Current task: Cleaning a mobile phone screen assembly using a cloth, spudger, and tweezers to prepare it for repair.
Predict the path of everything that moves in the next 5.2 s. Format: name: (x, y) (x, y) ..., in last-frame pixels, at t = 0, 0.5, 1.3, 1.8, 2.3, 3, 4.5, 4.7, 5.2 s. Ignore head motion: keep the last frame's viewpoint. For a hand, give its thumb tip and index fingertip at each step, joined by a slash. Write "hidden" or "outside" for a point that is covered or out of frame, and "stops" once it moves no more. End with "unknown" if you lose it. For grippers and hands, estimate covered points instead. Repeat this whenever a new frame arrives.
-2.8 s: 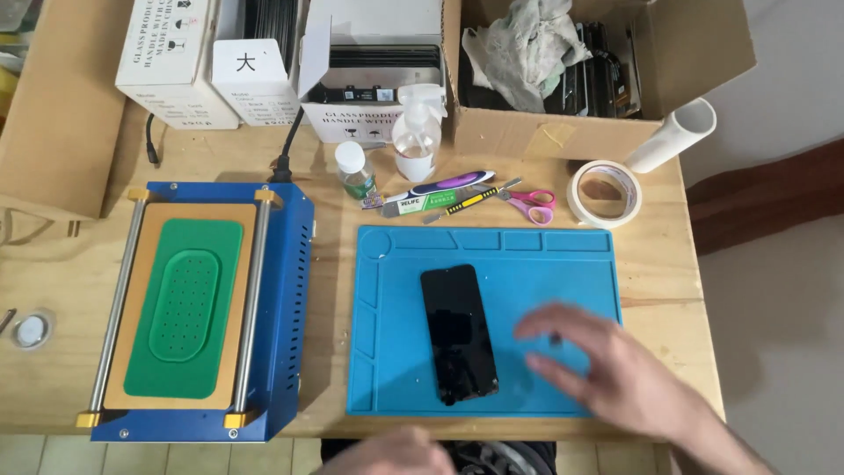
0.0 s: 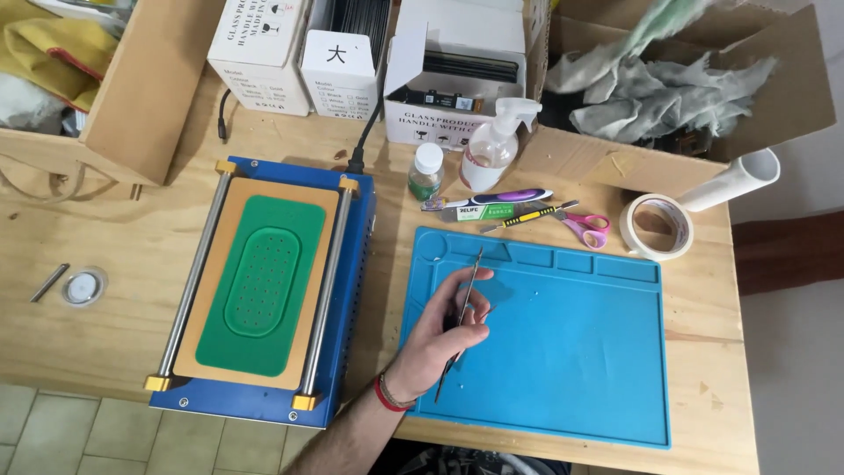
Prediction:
black phone screen assembly: (459, 323) (458, 326) (439, 321) (399, 342) (395, 347) (412, 346) (421, 340) (422, 337) (536, 290)
small crumpled grey cloth: hidden (667, 53) (726, 109) (456, 296) (445, 293) (482, 272) hidden (593, 89) (593, 89)
large frayed grey cloth: hidden (647, 106) (687, 95) stops
left hand: (486, 326)/(491, 275) (486, 329)/(490, 278) (474, 335)/(468, 276) (422, 338)/(411, 294) (419, 344)/(400, 296) (437, 348)/(431, 300) (439, 332)/(440, 293) (441, 330)/(440, 289) (540, 292)/(508, 229)

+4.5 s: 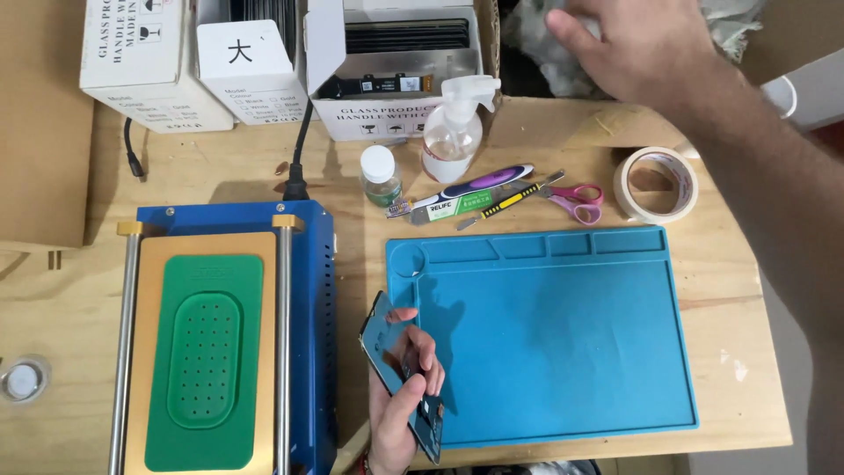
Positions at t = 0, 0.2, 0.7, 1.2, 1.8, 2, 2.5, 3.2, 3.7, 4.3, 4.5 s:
black phone screen assembly: (402, 375) (401, 374) (522, 304) (539, 265) (505, 285) (505, 291) (506, 294) (481, 268) (527, 298) (475, 258) (464, 257)
small crumpled grey cloth: hidden (555, 41) (555, 41) (555, 41) (555, 41) (555, 41) (542, 35) (523, 272) (540, 260) (501, 341) (535, 297)
left hand: (418, 370)/(415, 317) (419, 370)/(414, 313) (521, 326)/(478, 238) (522, 254)/(541, 223) (470, 256)/(532, 234) (458, 261)/(538, 241) (455, 264)/(543, 248) (437, 243)/(493, 207) (487, 269)/(534, 236) (416, 262)/(497, 212) (412, 260)/(490, 210)

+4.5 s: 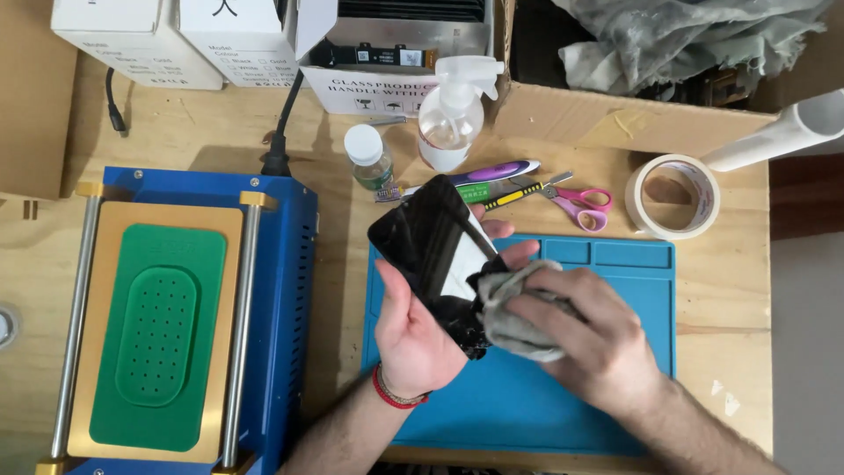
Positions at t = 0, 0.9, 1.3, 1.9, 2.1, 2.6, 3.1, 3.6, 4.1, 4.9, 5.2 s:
black phone screen assembly: (444, 264) (471, 271) (503, 284) (536, 331) (521, 310) (521, 330) (520, 344) (512, 322) (517, 340) (515, 344) (521, 352)
small crumpled grey cloth: (521, 311) (479, 370) (489, 365) (680, 241) (562, 286) (502, 322) (545, 297) (496, 334) (540, 295) (529, 301) (524, 311)
left hand: (387, 262)/(480, 215) (409, 253)/(514, 231) (456, 260)/(553, 258) (501, 280)/(588, 291) (481, 293)/(512, 259) (482, 268)/(519, 269) (483, 276)/(523, 278) (479, 270)/(534, 258) (480, 275)/(533, 258) (488, 271)/(541, 272) (497, 276)/(555, 270)
right hand: (504, 338)/(501, 316) (497, 379)/(479, 354) (504, 367)/(483, 347) (666, 242)/(659, 228) (579, 285)/(576, 262) (528, 297)/(507, 292) (536, 305)/(521, 290) (510, 316)/(503, 301) (519, 297)/(522, 282) (526, 302)/(515, 288) (523, 311)/(514, 296)

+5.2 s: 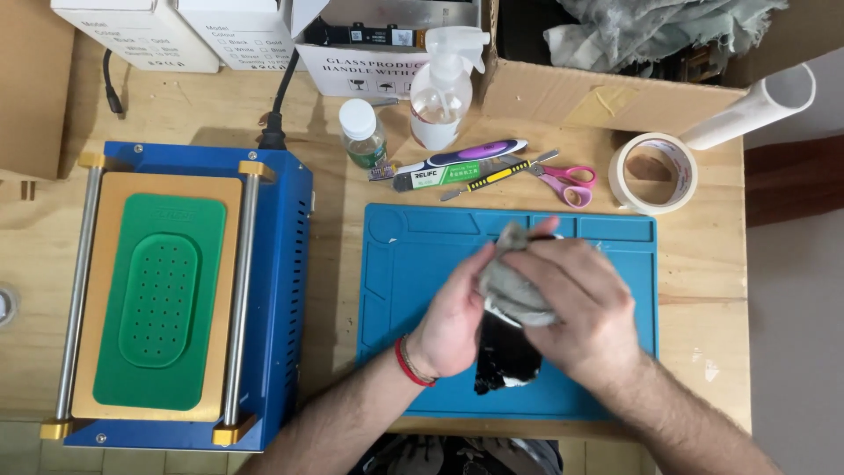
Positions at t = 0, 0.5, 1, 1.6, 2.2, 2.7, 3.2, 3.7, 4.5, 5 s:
black phone screen assembly: (512, 319) (506, 308) (502, 303) (498, 324) (455, 263) (449, 225) (468, 237) (488, 253) (445, 232) (452, 225)
small crumpled grey cloth: (514, 280) (504, 293) (494, 296) (485, 250) (516, 294) (480, 300) (485, 290) (486, 292) (551, 289) (628, 284)
left hand: (488, 247)/(543, 242) (477, 237)/(543, 223) (470, 236)/(520, 222) (435, 221)/(513, 215) (356, 218)/(462, 175) (401, 219)/(490, 195) (409, 213)/(488, 193) (431, 217)/(511, 206) (388, 223)/(469, 179) (396, 217)/(474, 177)
right hand: (513, 278)/(504, 262) (501, 292)/(490, 275) (509, 272)/(499, 255) (495, 246)/(477, 238) (500, 313)/(491, 285) (470, 294)/(463, 279) (481, 293)/(471, 279) (484, 286)/(472, 286) (531, 280)/(533, 246) (587, 257)/(595, 236)

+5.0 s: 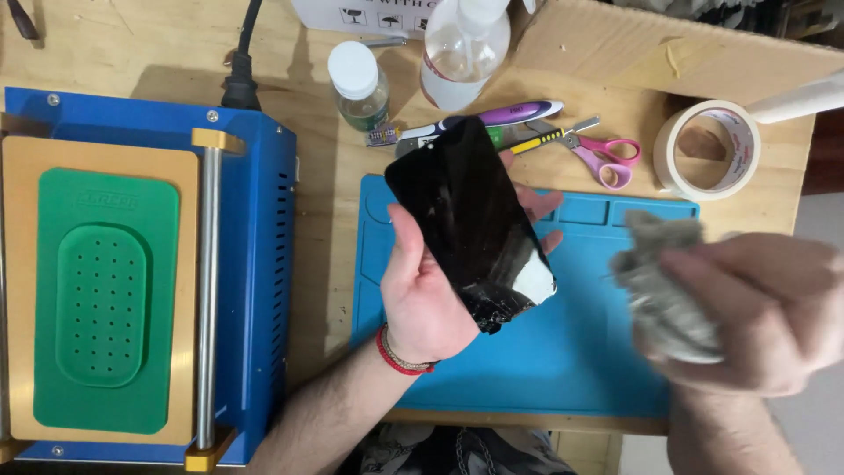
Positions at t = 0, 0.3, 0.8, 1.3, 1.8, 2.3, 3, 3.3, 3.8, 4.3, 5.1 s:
black phone screen assembly: (471, 222) (525, 261) (517, 275) (563, 399) (546, 340) (540, 345) (539, 341) (529, 328) (524, 292) (555, 297) (533, 289)
small crumpled grey cloth: (666, 290) (531, 343) (521, 374) outside outside outside outside outside outside outside hidden
silver metal scalpel: hidden hidden hidden hidden hidden hidden hidden (531, 153) (718, 248) (674, 267) (736, 211)
green and white RELIFE tool pack: (485, 137) (485, 137) (485, 137) (485, 137) (485, 137) (451, 152) (458, 143) stops
yellow and black spudger: (534, 142) (534, 142) (534, 142) (534, 142) (534, 142) (509, 152) (524, 172) stops
left hand: (402, 209)/(502, 160) (473, 232)/(562, 214) (485, 240)/(561, 233) (602, 394)/(580, 332) (580, 323)/(591, 315) (566, 323)/(617, 301) (564, 314)/(614, 307) (527, 276)/(600, 289) (493, 242)/(563, 221) (604, 323)/(588, 252) (571, 304)/(556, 232)
right hand: (637, 274)/(649, 248) (528, 341)/(514, 320) (525, 373)/(522, 355) unknown

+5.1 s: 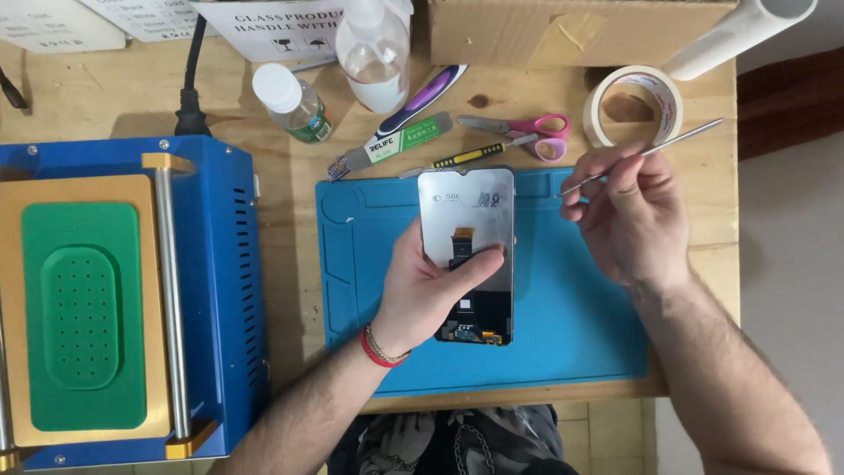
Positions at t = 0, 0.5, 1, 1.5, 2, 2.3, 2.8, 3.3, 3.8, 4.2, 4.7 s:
black phone screen assembly: (470, 255) (472, 275) (470, 274) (469, 274) (467, 278) (457, 276) (471, 290) stops
silver metal scalpel: (642, 156) (607, 189) (625, 198) (619, 195) (613, 193) (560, 211) (609, 170) (594, 173) (592, 173) stops
left hand: (502, 262)/(485, 200) (500, 252)/(483, 223) (492, 240)/(487, 227) (489, 237)/(481, 228) (487, 236)/(480, 227) (478, 229)/(470, 219) (498, 252)/(493, 229) (502, 253)/(488, 233) (503, 252)/(488, 234) (501, 253)/(487, 231) (504, 250)/(490, 227)
right hand: (616, 172)/(589, 180) (556, 223)/(566, 202) (535, 221)/(542, 216) (529, 220)/(540, 217) (525, 225)/(539, 217) (504, 261)/(507, 257) (552, 215)/(558, 197) (539, 222)/(547, 217) (539, 222)/(547, 216) (533, 224)/(543, 218) (530, 226)/(541, 219)

